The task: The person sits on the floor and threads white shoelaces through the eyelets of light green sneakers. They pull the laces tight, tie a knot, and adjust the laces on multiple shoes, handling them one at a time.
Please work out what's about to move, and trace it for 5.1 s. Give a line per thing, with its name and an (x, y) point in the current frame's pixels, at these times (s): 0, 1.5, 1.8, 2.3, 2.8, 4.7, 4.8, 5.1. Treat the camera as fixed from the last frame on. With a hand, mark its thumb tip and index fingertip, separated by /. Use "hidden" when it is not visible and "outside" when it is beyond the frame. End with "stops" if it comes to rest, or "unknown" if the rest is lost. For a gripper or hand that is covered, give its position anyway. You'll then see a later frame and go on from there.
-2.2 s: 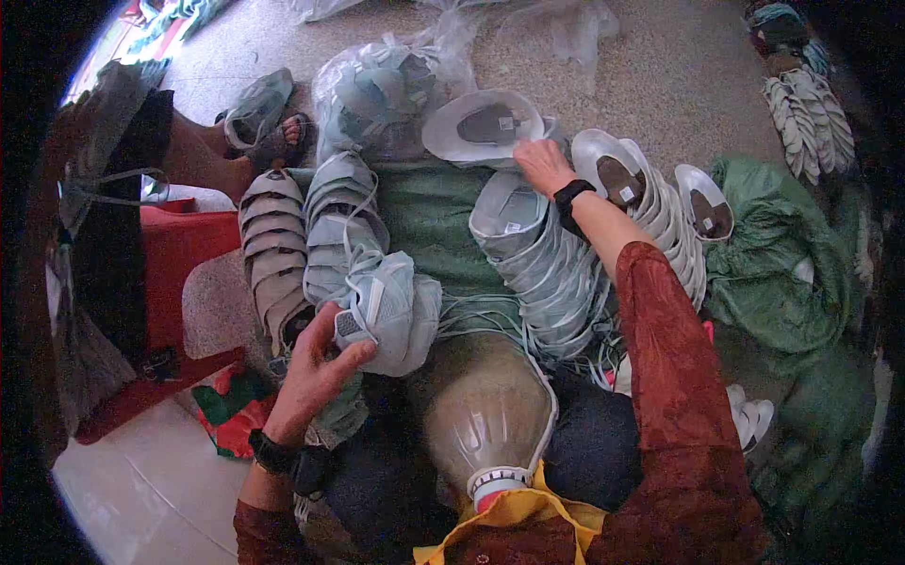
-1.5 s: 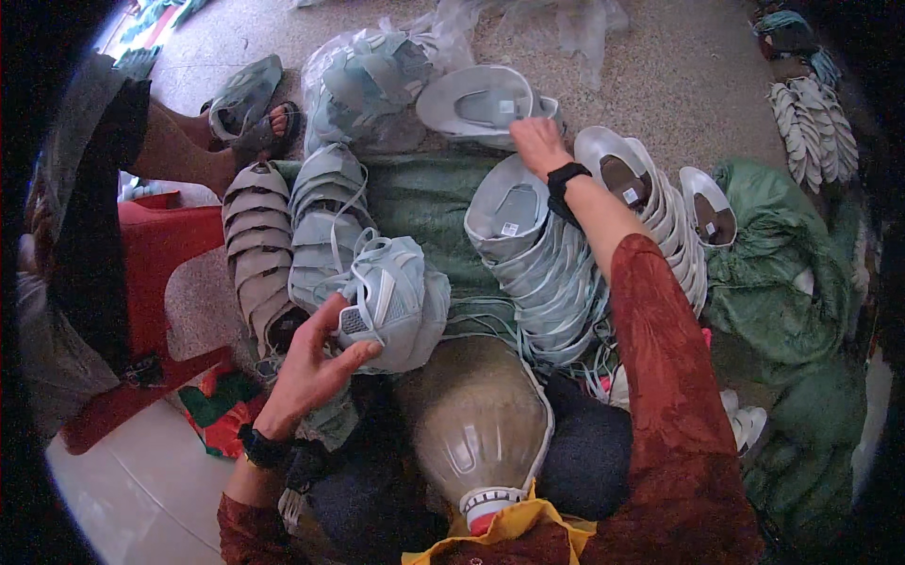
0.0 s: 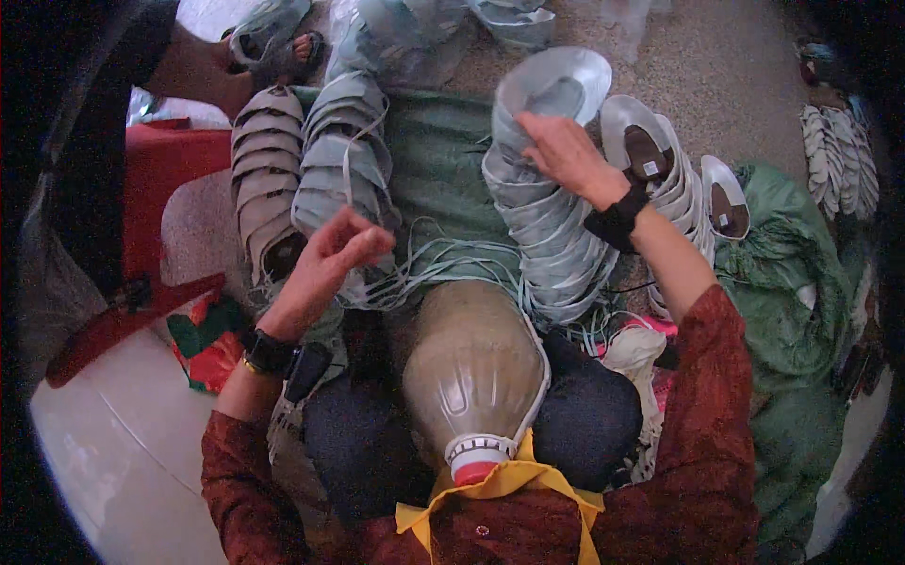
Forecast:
stack of laced light green shoe uppers: (549, 102) (551, 126) stops
stack of light green mesh shoe uppers: (337, 205) (337, 205) (337, 205) (337, 205) (340, 202) (316, 243) (316, 245) (297, 261)
pale flat shoelace: (346, 177) (318, 239) (366, 226) (392, 180) (358, 224) stops
left hand: (372, 229)/(379, 237) (364, 294)/(359, 269) (376, 309)/(376, 302) (368, 272)/(358, 268) (350, 216)/(336, 204) (313, 244)/(304, 232) (312, 247)/(304, 234) (297, 267)/(289, 249)
right hand: (529, 154)/(516, 119) (379, 233)/(357, 223) (421, 285)/(400, 275) (440, 243)/(435, 229) (391, 193)/(393, 171) (366, 164)/(378, 150) (372, 153)/(384, 138) (384, 162)/(385, 140)

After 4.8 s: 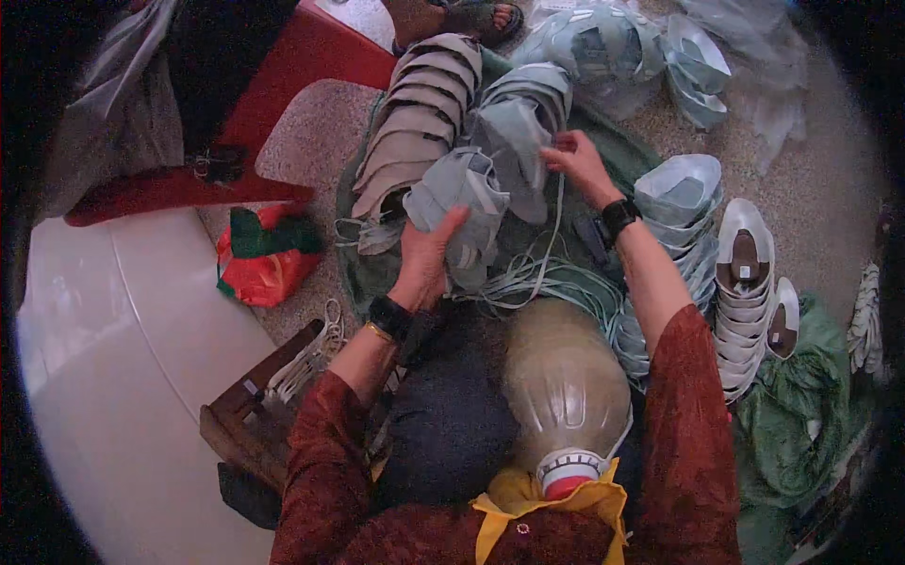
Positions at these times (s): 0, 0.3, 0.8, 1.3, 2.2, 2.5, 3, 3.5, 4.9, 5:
stack of light green mesh shoe uppers: (460, 209) (444, 217) (377, 268) (292, 304) (455, 553) (549, 539) outside (584, 488) (575, 522) (575, 522)
pale flat shoelace: (559, 212) (559, 212) (509, 177) (553, 161) hidden hidden hidden hidden hidden hidden
left hand: (460, 210)/(443, 193) (448, 223)/(430, 200) (362, 276)/(350, 243) (267, 318)/(265, 286) outside/(488, 469) (582, 553)/(596, 484) outside/(659, 522) (526, 458)/(544, 448) (504, 511)/(519, 509) (502, 512)/(517, 511)
right hand: (537, 149)/(547, 141) (554, 165)/(563, 146) (546, 169)/(529, 177) (591, 179)/(586, 158) (633, 541)/(639, 459) (671, 528)/(695, 447) outside/(739, 558) (554, 533)/(574, 533) (595, 523)/(613, 523) (623, 499)/(638, 493)

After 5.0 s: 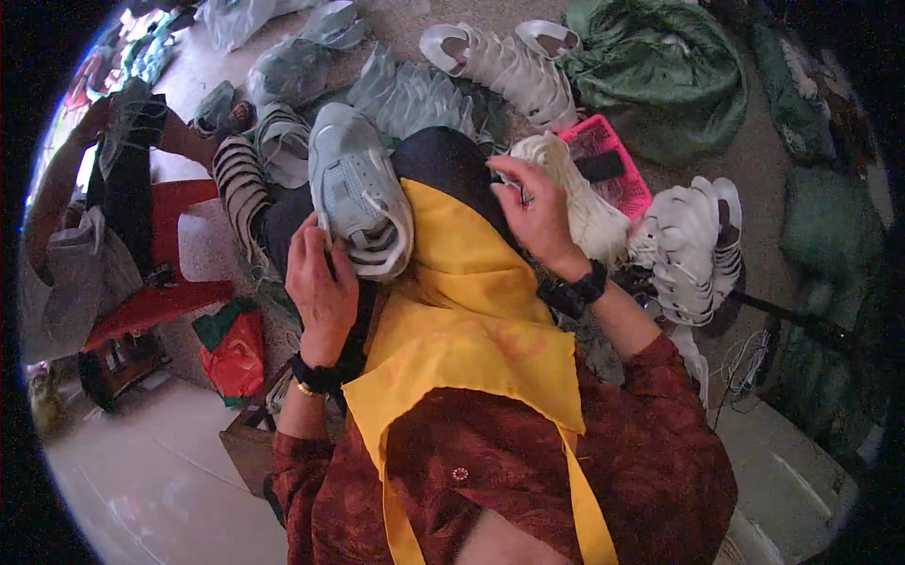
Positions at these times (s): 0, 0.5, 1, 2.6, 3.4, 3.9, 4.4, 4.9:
stack of light green mesh shoe uppers: (359, 191) (359, 192) (354, 193) (339, 192) stops
light green flat shoelace: hidden hidden (500, 166) (406, 103) (360, 193) (358, 201) (378, 208) (355, 174)
left hand: (332, 244)/(324, 224) (332, 242)/(321, 233) (327, 250)/(319, 243) (317, 125)/(327, 152) (351, 203)/(345, 212) (339, 213)/(320, 210) (346, 219)/(328, 222) (349, 181)/(330, 181)
right hand: (491, 196)/(488, 177) (540, 270)/(540, 264) (504, 180)/(508, 178) (514, 77)/(497, 63) (379, 176)/(363, 169) (380, 202)/(386, 188) (390, 203)/(395, 195) (383, 173)/(383, 167)

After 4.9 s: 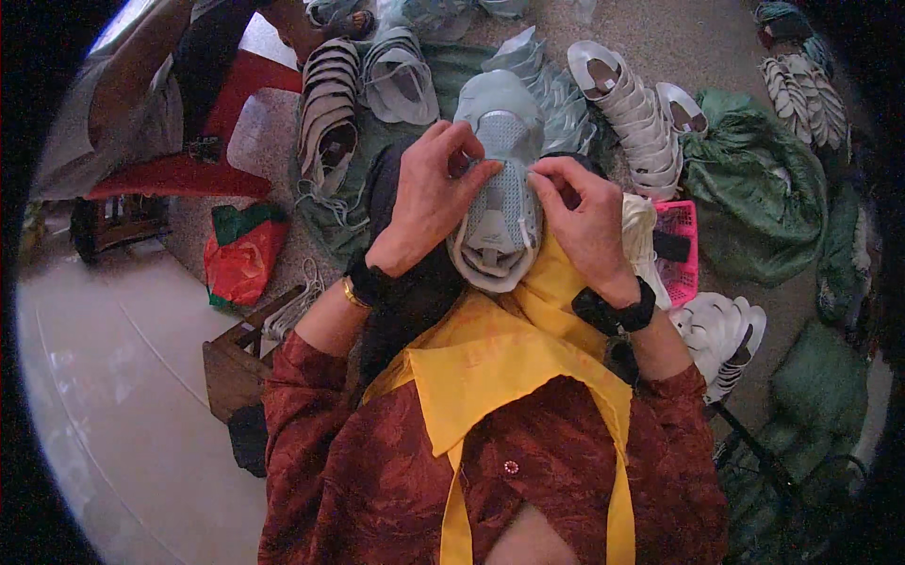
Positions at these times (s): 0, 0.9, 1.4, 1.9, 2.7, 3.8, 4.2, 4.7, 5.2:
light green flat shoelace: (506, 164) (505, 161) (497, 165) (489, 159) (483, 158) (476, 150) (489, 160) (482, 161) (495, 165)
left hand: (495, 166)/(475, 155) (493, 163)/(475, 158) (481, 169)/(469, 161) (479, 166)/(472, 156) (465, 160)/(456, 154) (435, 172)/(441, 164) (433, 160)/(431, 154) (349, 170)/(342, 168) (343, 184)/(332, 182)
right hand: (535, 180)/(537, 173) (526, 160)/(529, 159) (522, 162)/(522, 162) (504, 163)/(510, 155) (495, 163)/(504, 153) (511, 159)/(508, 143) (551, 176)/(549, 161) (574, 172)/(573, 168) (615, 165)/(612, 157)

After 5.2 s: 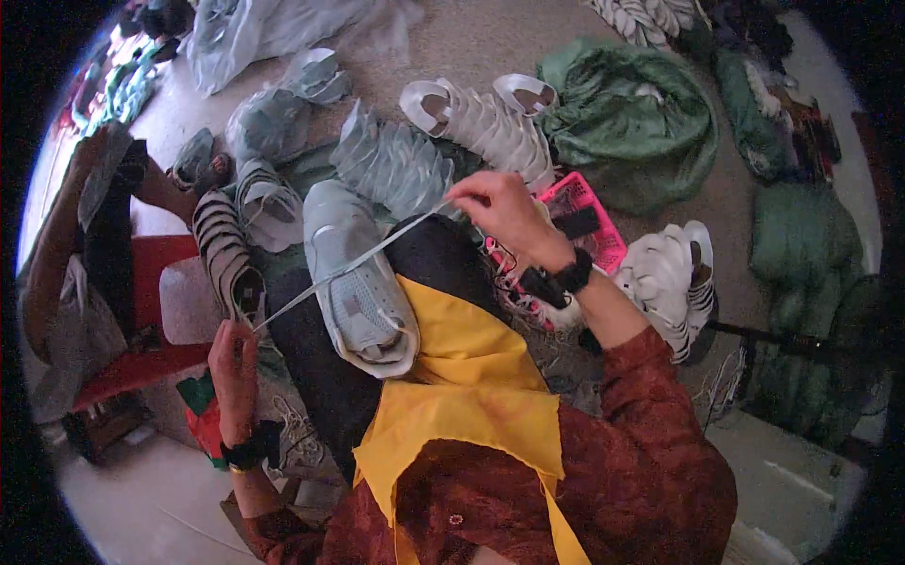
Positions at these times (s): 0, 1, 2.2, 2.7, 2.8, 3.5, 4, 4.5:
left hand: (253, 338)/(243, 342) (171, 377)/(165, 367) (145, 468)/(147, 469) (156, 458)/(156, 459) (150, 458)/(151, 458) (223, 435)/(223, 438) (336, 336)/(328, 339) (322, 301)/(316, 304)
right hand: (458, 199)/(453, 193) (558, 199)/(551, 195) (678, 182)/(670, 176) (689, 190)/(686, 188) (688, 192)/(687, 193) (615, 210)/(611, 216) (401, 301)/(397, 268) (399, 234)/(395, 228)

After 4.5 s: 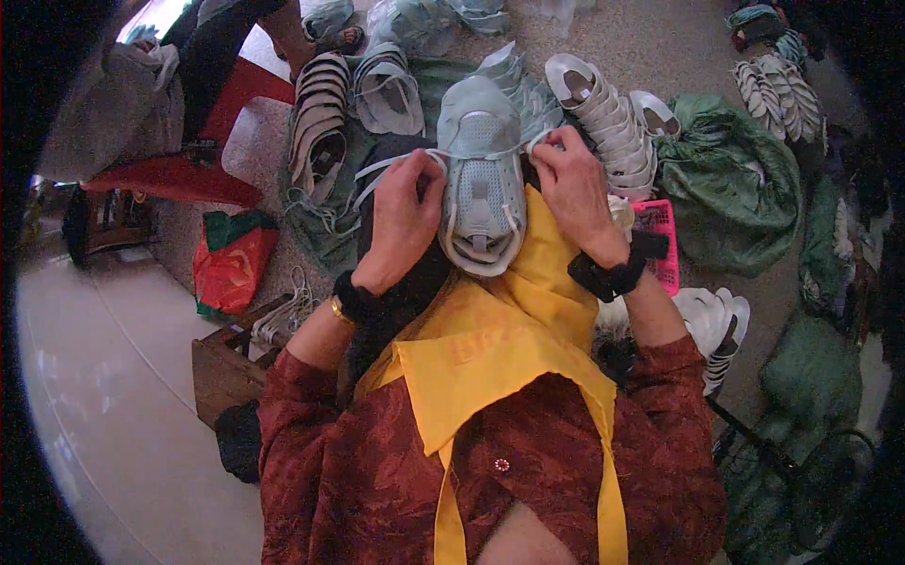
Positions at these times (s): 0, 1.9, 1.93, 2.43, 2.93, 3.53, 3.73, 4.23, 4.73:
left hand: (437, 175)/(431, 175) (457, 161)/(446, 156) (455, 161)/(443, 155) (458, 159)/(443, 157) (489, 171)/(456, 150) (490, 169)/(455, 150) (487, 172)/(453, 154) (459, 177)/(452, 142) (455, 172)/(452, 154)
right hand: (537, 157)/(535, 151) (508, 157)/(511, 145) (508, 156)/(511, 145) (505, 164)/(514, 151) (511, 170)/(512, 152) (513, 171)/(511, 162) (512, 174)/(508, 168) (487, 190)/(489, 183) (472, 170)/(472, 161)

